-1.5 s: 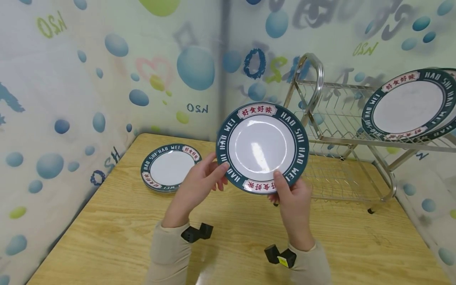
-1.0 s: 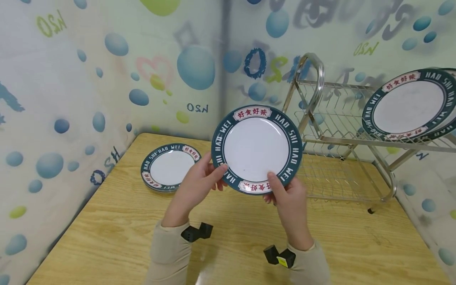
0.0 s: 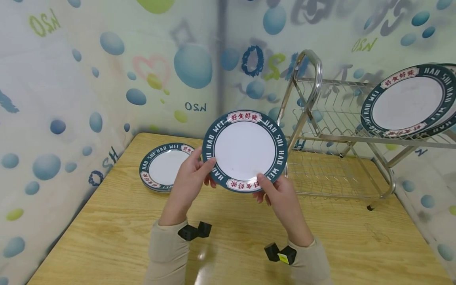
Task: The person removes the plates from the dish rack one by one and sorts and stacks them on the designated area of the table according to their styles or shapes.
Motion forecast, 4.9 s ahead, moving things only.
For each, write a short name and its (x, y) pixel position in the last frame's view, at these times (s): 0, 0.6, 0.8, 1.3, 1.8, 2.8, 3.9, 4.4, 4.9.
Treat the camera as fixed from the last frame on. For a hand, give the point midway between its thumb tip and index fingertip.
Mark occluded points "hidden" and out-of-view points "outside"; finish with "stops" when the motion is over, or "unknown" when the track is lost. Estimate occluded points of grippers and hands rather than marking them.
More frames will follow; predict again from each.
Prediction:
small white plate with teal lettered rim: (245, 150) (245, 151) (244, 151) (239, 151) (237, 151) (234, 153) (231, 160) (230, 163) (230, 167)
left hand: (211, 152) (211, 152) (212, 152) (208, 152) (206, 151) (205, 152) (207, 158) (207, 159) (207, 163)
right hand: (253, 177) (258, 165) (259, 164) (266, 160) (267, 160) (269, 160) (287, 157) (302, 155) (305, 157)

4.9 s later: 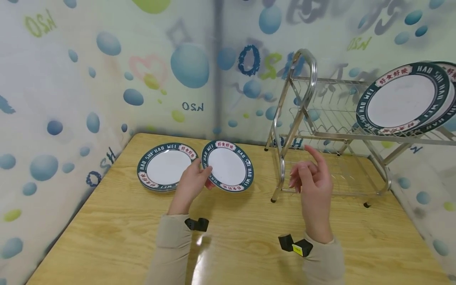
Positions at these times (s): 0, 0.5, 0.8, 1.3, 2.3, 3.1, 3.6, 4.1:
small white plate with teal lettered rim: (227, 166) (227, 167) (228, 168) (228, 170) (226, 173) (226, 174) stops
right hand: (301, 155) (317, 155) (325, 155) (346, 155) (425, 134) (440, 110) (440, 105) (425, 116)

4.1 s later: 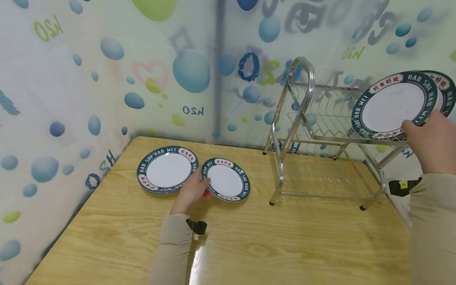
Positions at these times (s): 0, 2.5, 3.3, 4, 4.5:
white plate with teal lettered rim: (394, 107) hidden (393, 98) (366, 105) (352, 116)
left hand: (201, 172) (198, 179) (201, 177) (207, 167) (212, 163)

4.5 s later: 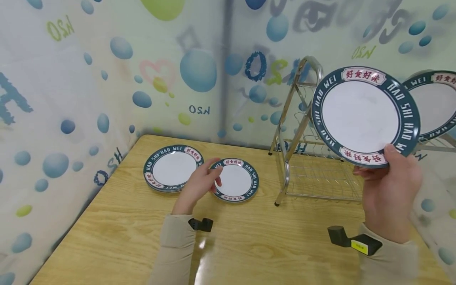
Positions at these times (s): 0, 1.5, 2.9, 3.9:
white plate with teal lettered rim: (363, 117) (329, 131) (296, 138) (271, 146)
left hand: (218, 162) (225, 162) (242, 167) (243, 169)
right hand: (387, 141) (340, 160) (310, 161) (287, 166)

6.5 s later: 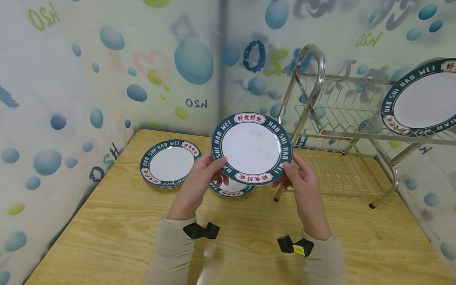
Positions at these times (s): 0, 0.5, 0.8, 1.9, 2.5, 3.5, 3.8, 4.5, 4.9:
white plate with teal lettered rim: (252, 148) (250, 149) (249, 149) (245, 150) (243, 151) (238, 153) (237, 153) (235, 156) (233, 157)
right hand: (282, 155) (284, 155) (285, 154) (289, 154) (296, 153) (312, 152) (313, 151) stops

